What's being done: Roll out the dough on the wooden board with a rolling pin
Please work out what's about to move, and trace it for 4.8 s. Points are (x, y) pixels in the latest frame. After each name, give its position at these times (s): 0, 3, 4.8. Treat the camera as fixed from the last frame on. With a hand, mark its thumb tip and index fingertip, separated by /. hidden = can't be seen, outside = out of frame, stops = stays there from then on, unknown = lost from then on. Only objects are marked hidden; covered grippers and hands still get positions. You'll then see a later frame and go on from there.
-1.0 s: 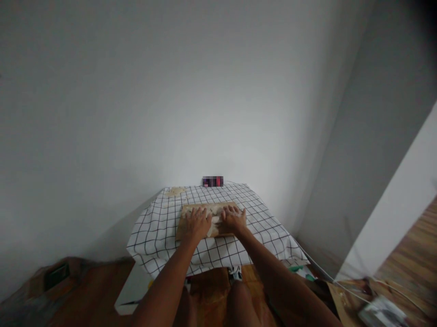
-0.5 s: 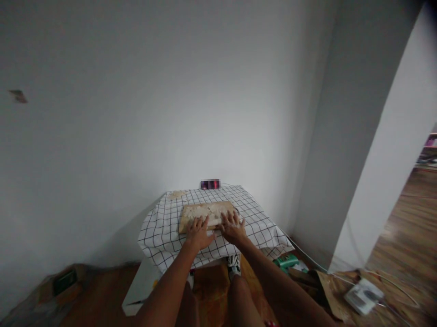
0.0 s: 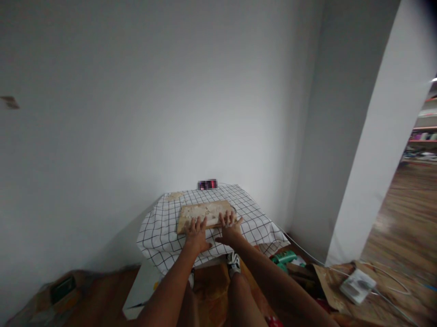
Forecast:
wooden rolling pin: (212, 222) (207, 214) (216, 203)
left hand: (211, 246)/(206, 218) (203, 209)/(201, 207) (196, 209)/(197, 212)
right hand: (214, 239)/(221, 214) (210, 205)/(211, 201) (217, 204)/(222, 205)

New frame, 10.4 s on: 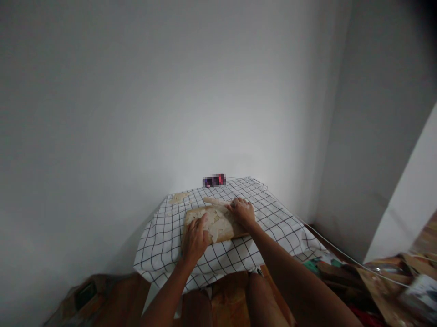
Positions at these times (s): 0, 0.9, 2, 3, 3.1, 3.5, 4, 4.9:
wooden rolling pin: (225, 204) (226, 204) (226, 204) (226, 205) (226, 205) (226, 205) (213, 218) (214, 214)
left hand: (203, 231)/(209, 215) (198, 229)/(206, 218) (203, 232)/(210, 218) (203, 231)/(208, 216) (203, 231)/(209, 217) (199, 226)/(203, 216) (182, 216)/(188, 208) (200, 205)/(202, 200)
right hand: (228, 205)/(234, 205) (227, 205)/(234, 205) (228, 206)/(234, 205) (228, 206)/(234, 205) (228, 206)/(234, 205) (228, 206)/(234, 206) (218, 220)/(222, 218) (221, 205)/(221, 207)

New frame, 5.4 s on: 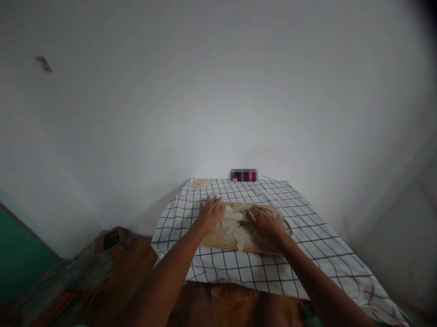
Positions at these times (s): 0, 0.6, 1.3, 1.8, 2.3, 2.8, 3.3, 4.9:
wooden rolling pin: (236, 216) (235, 217) (238, 213) (235, 214) (238, 220) (241, 209) (240, 210) (255, 194)
right hand: (248, 211)/(250, 213) (247, 210)/(249, 211) (250, 205)/(250, 207) (248, 208)/(246, 209) (252, 211)/(251, 215) (256, 200)/(256, 205) (254, 209)/(251, 209) (260, 204)/(261, 214)

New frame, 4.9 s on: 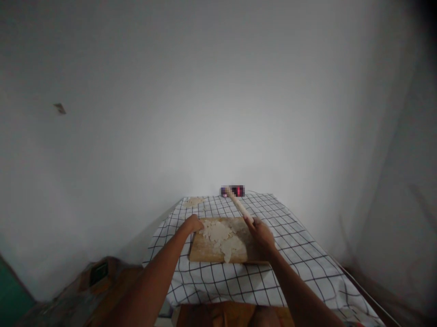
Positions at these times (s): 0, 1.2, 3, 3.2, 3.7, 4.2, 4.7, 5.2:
left hand: (203, 231)/(201, 229) (209, 226)/(203, 230) (203, 214)/(203, 208) (210, 222)/(208, 215) (218, 230)/(215, 221) (221, 231)/(218, 221) (220, 230)/(214, 219) (220, 236)/(230, 230)

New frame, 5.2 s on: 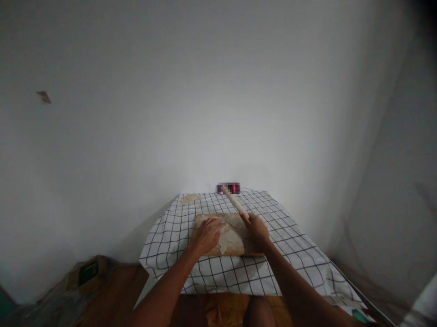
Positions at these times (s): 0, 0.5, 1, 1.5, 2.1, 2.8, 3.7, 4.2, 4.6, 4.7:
wooden rolling pin: (238, 207) (239, 208) (239, 207) (232, 214) (226, 228) (224, 221) (226, 228) (225, 219) stops
left hand: (218, 231)/(227, 225) (218, 232)/(227, 229) (217, 233)/(229, 228) (210, 219)/(213, 209) (214, 218)/(214, 211) (212, 206)/(212, 203) (211, 220)/(213, 214) (213, 206)/(214, 204) (214, 209)/(214, 206) (214, 210)/(214, 208)

